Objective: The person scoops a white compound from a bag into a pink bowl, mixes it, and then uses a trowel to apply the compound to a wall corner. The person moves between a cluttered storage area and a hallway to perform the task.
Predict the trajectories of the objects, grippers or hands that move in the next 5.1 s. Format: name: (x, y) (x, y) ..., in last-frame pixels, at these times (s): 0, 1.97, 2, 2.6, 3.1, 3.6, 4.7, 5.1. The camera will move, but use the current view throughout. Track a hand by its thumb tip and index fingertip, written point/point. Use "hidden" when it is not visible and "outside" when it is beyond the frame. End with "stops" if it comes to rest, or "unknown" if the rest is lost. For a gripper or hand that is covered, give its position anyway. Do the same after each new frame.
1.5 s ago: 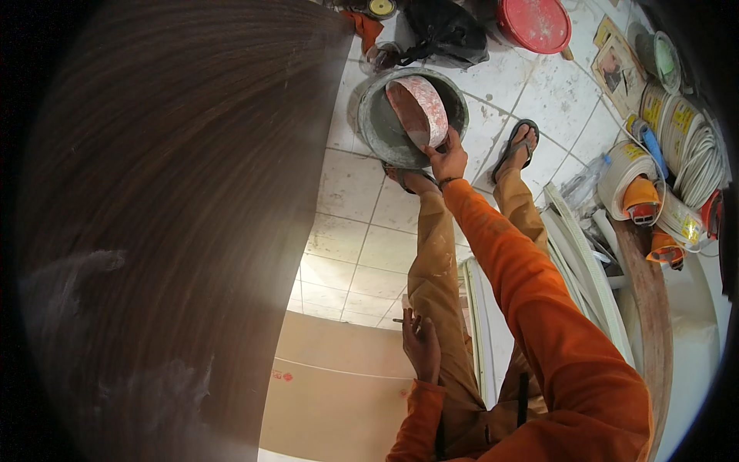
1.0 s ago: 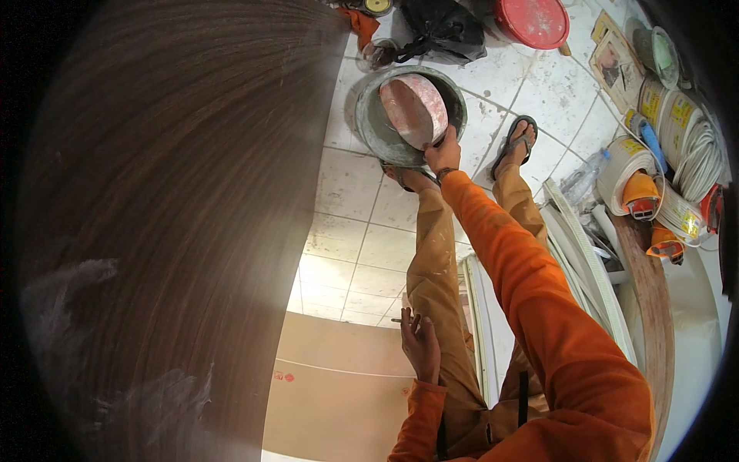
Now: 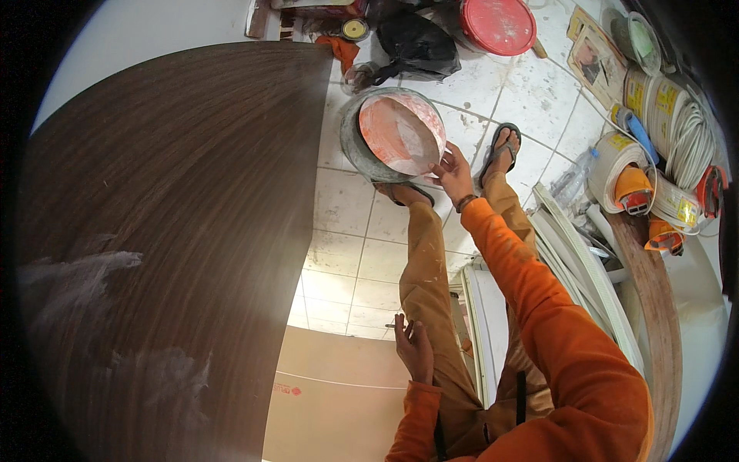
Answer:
pink plastic bowl: (402, 134) (702, 185) (703, 169) hidden outside outside outside (399, 89)
left hand: (418, 324)/(401, 315) (694, 161)/(653, 56) (695, 144)/(643, 36) unknown

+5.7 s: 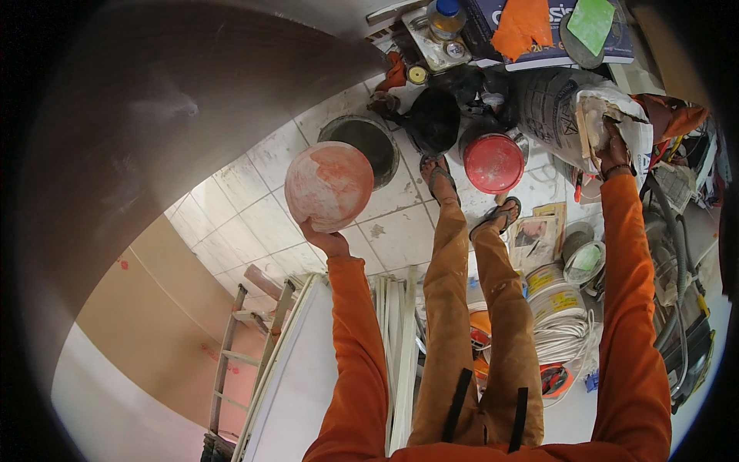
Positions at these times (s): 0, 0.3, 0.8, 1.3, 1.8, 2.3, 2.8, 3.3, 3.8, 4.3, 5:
pink plastic bowl: (329, 186) (332, 183) (336, 185) (339, 185) (342, 182) (391, 158) (517, 142) (528, 140) (516, 142) (519, 141) (501, 137)
left hand: (305, 217)/(301, 203) (310, 212)/(306, 202) (314, 211)/(307, 205) (317, 212)/(309, 205) (319, 212)/(312, 200) (353, 188)/(350, 169) (469, 157)/(454, 131) (484, 150)/(473, 126) (472, 160)/(459, 133) (470, 152)/(459, 127) (448, 155)/(443, 136)
right hand: (604, 116)/(600, 113) (607, 113)/(605, 111) (611, 116)/(608, 112) (614, 120)/(609, 115) (617, 122)/(609, 114) (614, 120)/(605, 111) (617, 131)/(609, 119) (592, 128)/(581, 119) (569, 134)/(578, 120) (611, 156)/(609, 140) (552, 124)/(551, 121)

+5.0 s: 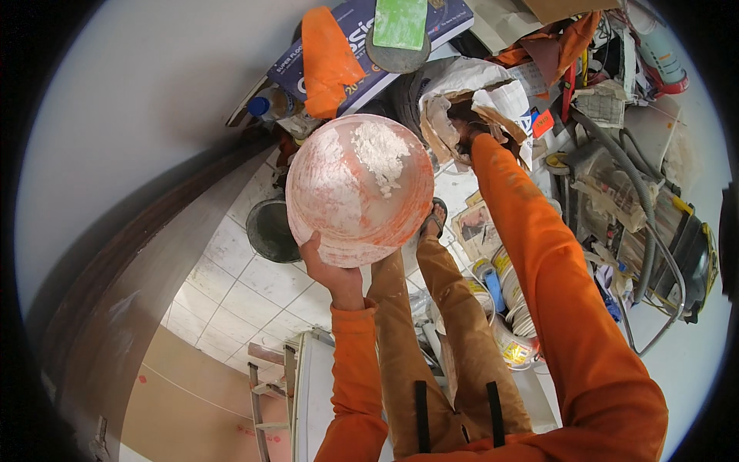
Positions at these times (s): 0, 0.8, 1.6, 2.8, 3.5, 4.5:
pink plastic bowl: (359, 188) (376, 175) (392, 162) (389, 165) (366, 169) (360, 163)
left hand: (314, 234)/(311, 214) (327, 218)/(321, 195) (348, 207)/(335, 179) (335, 210)/(329, 185) (318, 216)/(312, 191) (312, 214)/(306, 189)
right hand: (435, 125)/(437, 119) (474, 102)/(470, 98) (492, 117)/(472, 113) (445, 170)/(438, 152) (446, 121)/(447, 108) (492, 111)/(485, 105)

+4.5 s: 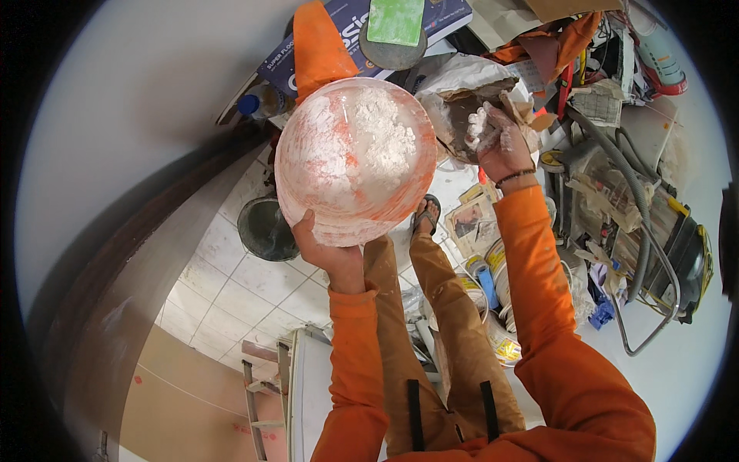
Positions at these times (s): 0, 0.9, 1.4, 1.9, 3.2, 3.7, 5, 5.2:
pink plastic bowl: (356, 161) (344, 162) (333, 166) (334, 160) (355, 147) (353, 148) (348, 149) (354, 146)
left hand: (305, 213)/(300, 186) (294, 215)/(289, 188) (286, 220)/(278, 194) (287, 213)/(280, 187) (309, 202)/(299, 177) (307, 204)/(297, 178) (301, 201)/(297, 179) (307, 199)/(304, 174)
right hand: (491, 109)/(484, 102) (454, 125)/(452, 115) (445, 124)/(447, 118) (468, 110)/(466, 104) (424, 147)/(423, 132) (422, 128)/(425, 106) (470, 125)/(464, 109) (453, 115)/(455, 104)

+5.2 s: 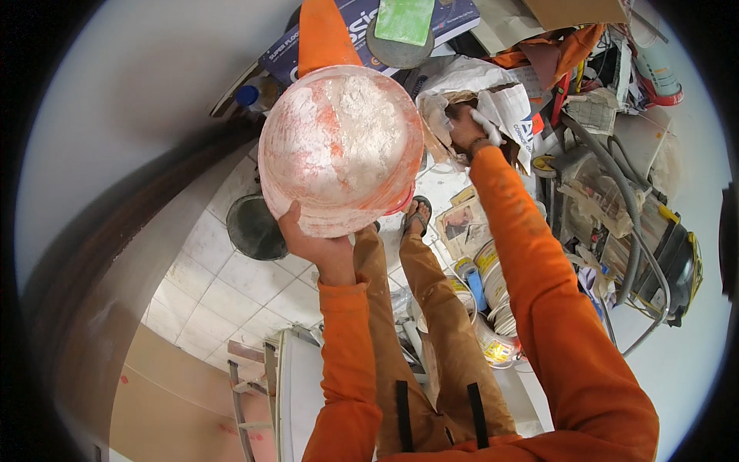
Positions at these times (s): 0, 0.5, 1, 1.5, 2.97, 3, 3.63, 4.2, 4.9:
pink plastic bowl: (341, 150) (328, 165) (335, 162) (357, 151) (357, 154) (356, 154) (355, 161) stops
left hand: (293, 204)/(290, 179) (284, 220)/(277, 193) (288, 218)/(280, 190) (306, 202)/(297, 177) (309, 209)/(296, 180) (309, 210)/(296, 181) (309, 215)/(296, 185) (305, 214)/(295, 186) (304, 217)/(290, 187)
right hand: (439, 117)/(441, 107) (425, 117)/(425, 106) (447, 110)/(438, 112) (483, 114)/(474, 104) (407, 163)/(396, 141) (407, 158)/(396, 135) (409, 154)/(390, 123) (403, 199)/(384, 178) (405, 195)/(388, 169)

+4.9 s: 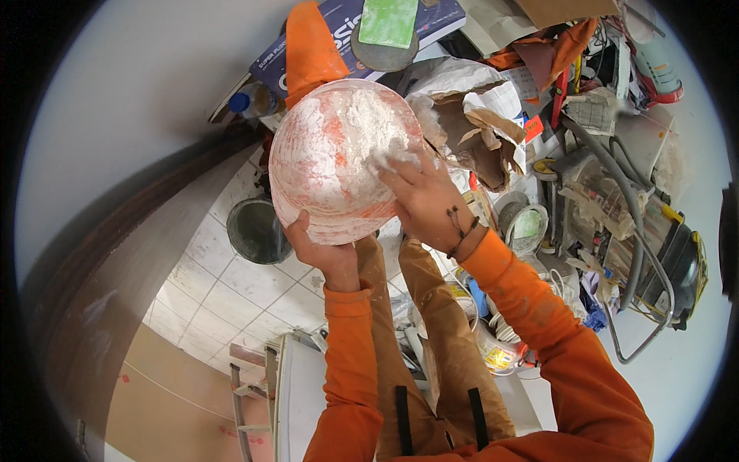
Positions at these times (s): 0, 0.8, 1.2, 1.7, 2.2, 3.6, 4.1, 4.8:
pink plastic bowl: (346, 161) (290, 216) (260, 278) (246, 301) (256, 268) (280, 216) (278, 214) (279, 209)
left hand: (299, 214)/(288, 185) (265, 274)/(257, 243) (253, 324)/(242, 304) (241, 334)/(234, 319) (241, 296)/(239, 279) (310, 319)/(312, 308) (298, 319)/(302, 307) (294, 320)/(298, 307)
right hand: (401, 195)/(383, 168) (452, 137)/(452, 121) (464, 133)/(468, 114) (431, 175)/(446, 153) (263, 263)/(245, 242) (295, 204)/(298, 195) (293, 206)/(300, 197) (293, 202)/(299, 190)

